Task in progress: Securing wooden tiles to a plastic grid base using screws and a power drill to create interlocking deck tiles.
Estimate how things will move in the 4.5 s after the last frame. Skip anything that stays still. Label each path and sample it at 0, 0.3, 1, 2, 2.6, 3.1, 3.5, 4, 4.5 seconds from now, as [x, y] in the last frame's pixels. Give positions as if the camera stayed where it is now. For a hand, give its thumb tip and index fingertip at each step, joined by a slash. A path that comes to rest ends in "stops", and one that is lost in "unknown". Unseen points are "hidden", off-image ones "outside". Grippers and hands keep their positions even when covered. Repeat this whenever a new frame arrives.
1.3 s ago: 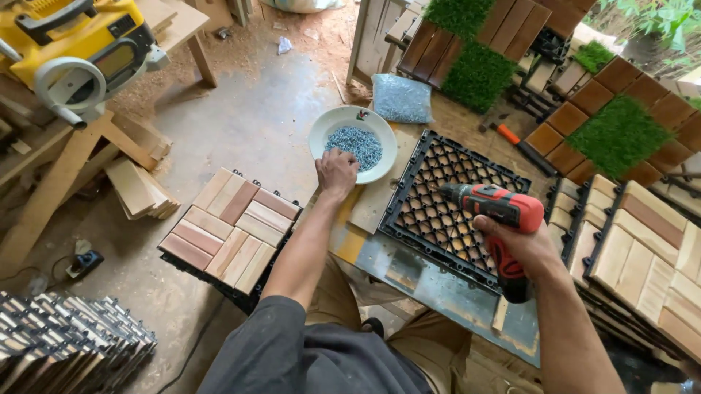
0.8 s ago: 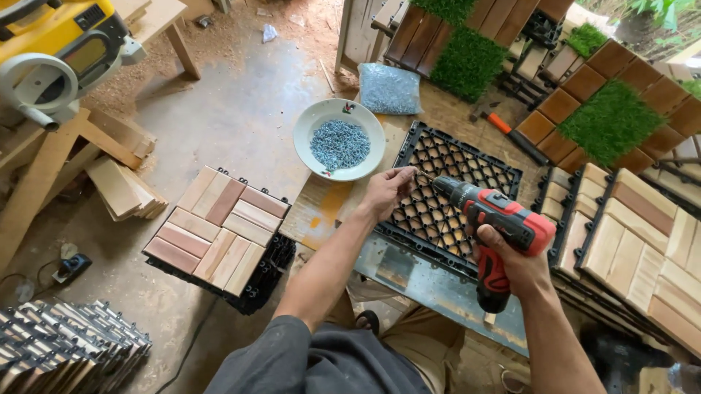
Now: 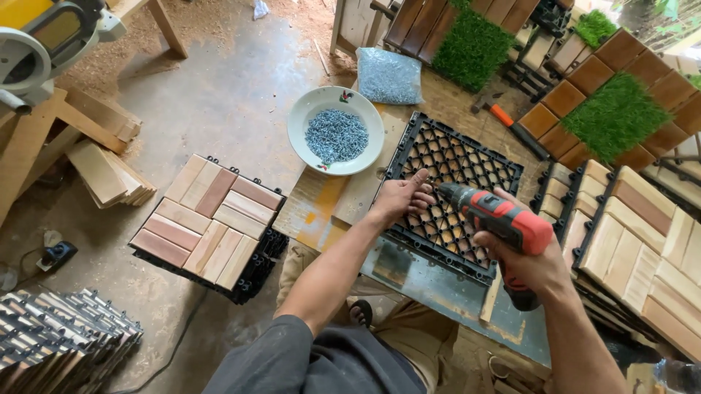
red and black cordless drill: [504, 227] [503, 178] [476, 135] [512, 159] [551, 276] [535, 317] [549, 298] stops
small metal screw: [430, 184] [435, 162] hidden hidden hidden hidden hidden hidden hidden
left hand: [427, 169]/[431, 188] [439, 189]/[414, 150] [441, 193]/[414, 150] [440, 190]/[417, 159] [436, 191]/[417, 160] [429, 193]/[415, 162] [428, 192]/[414, 161] [396, 248]/[411, 192] [384, 235]/[408, 194]
right hand: [470, 241]/[488, 192] [469, 182]/[478, 186] [450, 162]/[447, 147] [462, 172]/[477, 173] [511, 293]/[548, 261] [501, 334]/[546, 319] [518, 311]/[564, 300] [458, 275]/[468, 232] [475, 274]/[458, 226]

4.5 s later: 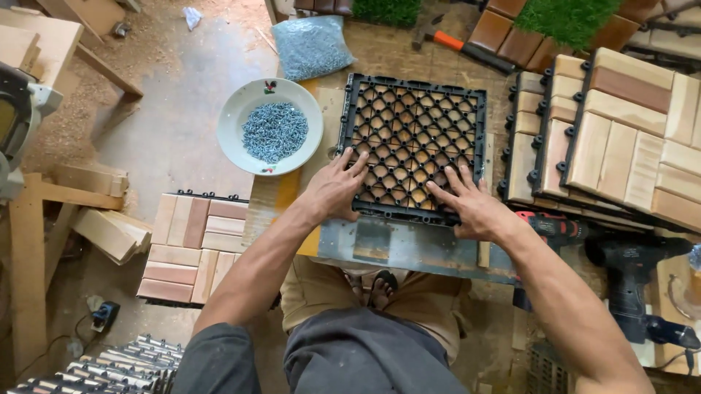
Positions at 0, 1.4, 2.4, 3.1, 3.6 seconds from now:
wooden deck tile with black plastic grid base: [412, 148] [442, 111] [426, 95] [436, 73] [425, 104]
left hand: [354, 219]/[367, 169] [369, 118]/[364, 90] [357, 141]/[342, 126] [313, 106]/[326, 98] [310, 101]/[331, 101]
right hand: [461, 229]/[429, 185] [505, 134]/[521, 108] [456, 164]/[470, 136] [536, 135]/[534, 114] [534, 135]/[520, 126]

